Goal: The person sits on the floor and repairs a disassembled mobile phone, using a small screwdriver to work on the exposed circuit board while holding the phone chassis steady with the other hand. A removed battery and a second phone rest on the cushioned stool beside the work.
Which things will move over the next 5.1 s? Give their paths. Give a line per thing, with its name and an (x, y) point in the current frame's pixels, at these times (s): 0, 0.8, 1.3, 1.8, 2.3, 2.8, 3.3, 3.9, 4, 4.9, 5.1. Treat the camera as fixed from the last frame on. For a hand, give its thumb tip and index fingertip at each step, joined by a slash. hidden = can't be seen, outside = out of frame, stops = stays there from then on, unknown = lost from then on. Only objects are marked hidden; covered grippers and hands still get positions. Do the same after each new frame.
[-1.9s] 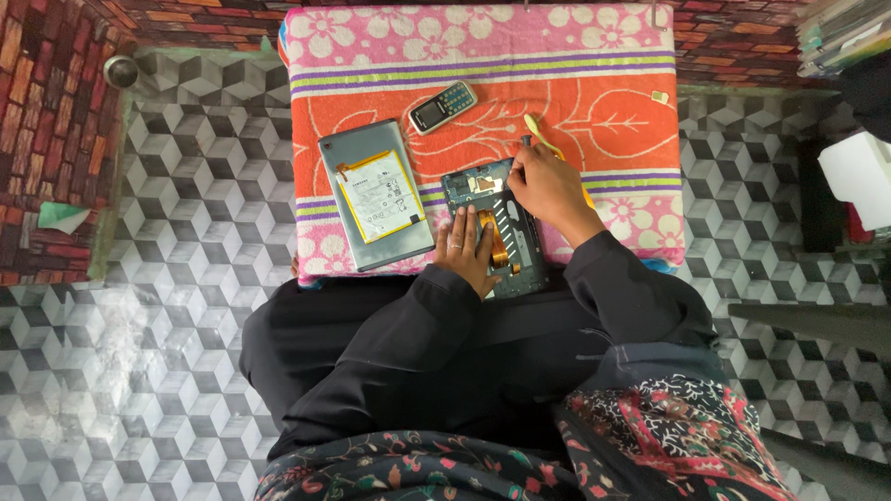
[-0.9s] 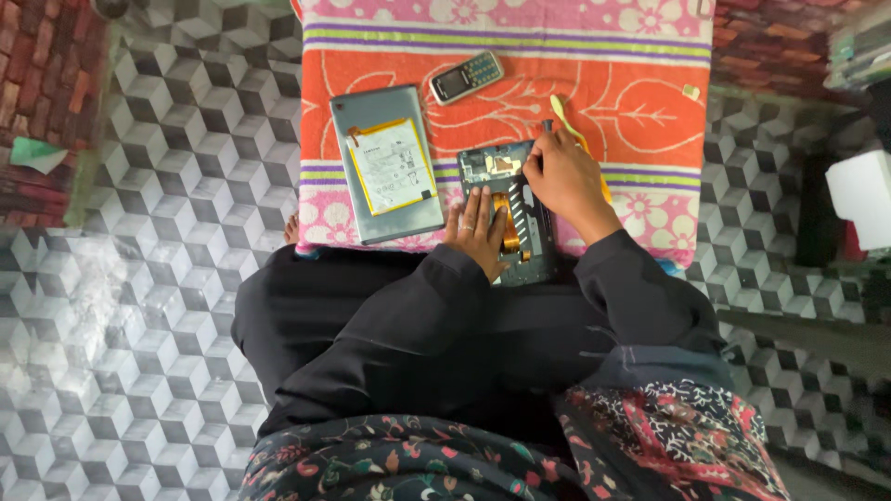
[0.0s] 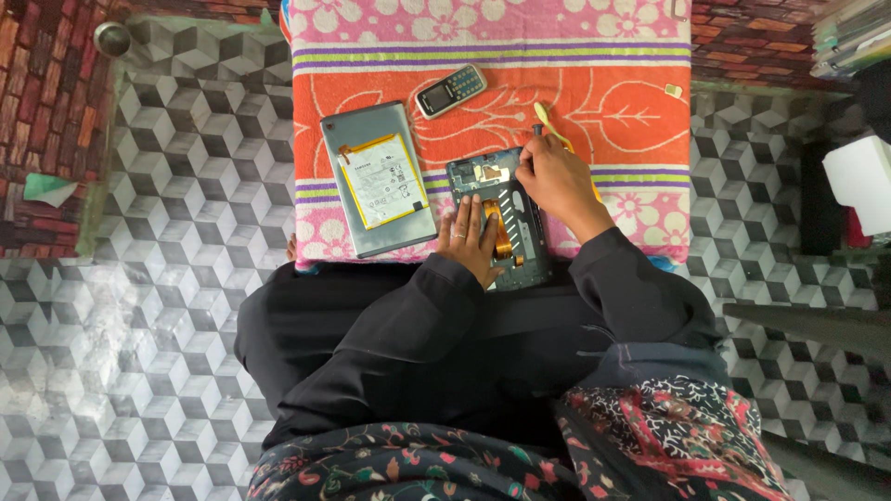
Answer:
right hand: (523, 165)/(530, 158) (520, 159)/(530, 157) (519, 158)/(528, 148) (528, 155)/(537, 149) (534, 150)/(540, 141) (519, 158)/(525, 152) (533, 134)/(539, 129) (526, 134)/(529, 133) (524, 135)/(529, 134) (525, 149)/(525, 145) (524, 150)/(525, 146)

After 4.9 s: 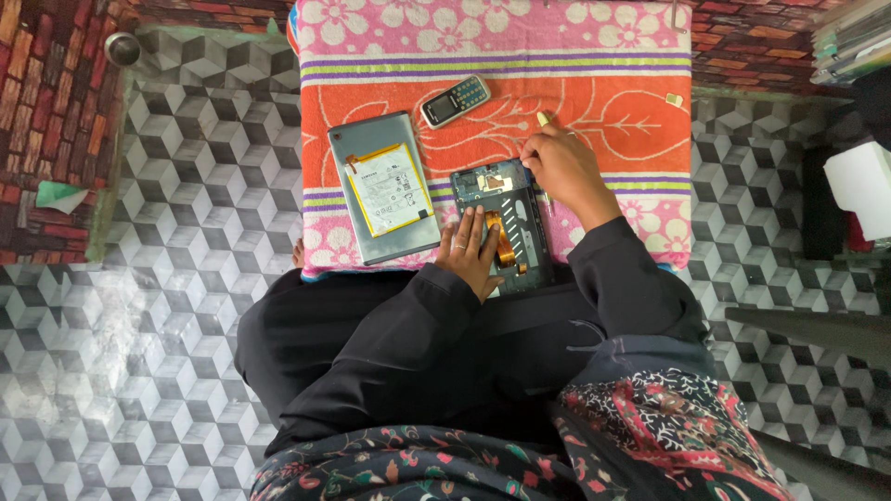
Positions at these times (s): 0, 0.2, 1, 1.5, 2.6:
small black and yellow screwdriver: hidden hidden (540, 139) (533, 119) (530, 120)
right hand: (527, 159)/(527, 156) (526, 160)/(527, 157) (537, 157)/(540, 112) (528, 128)/(541, 88) (525, 134)/(534, 92)

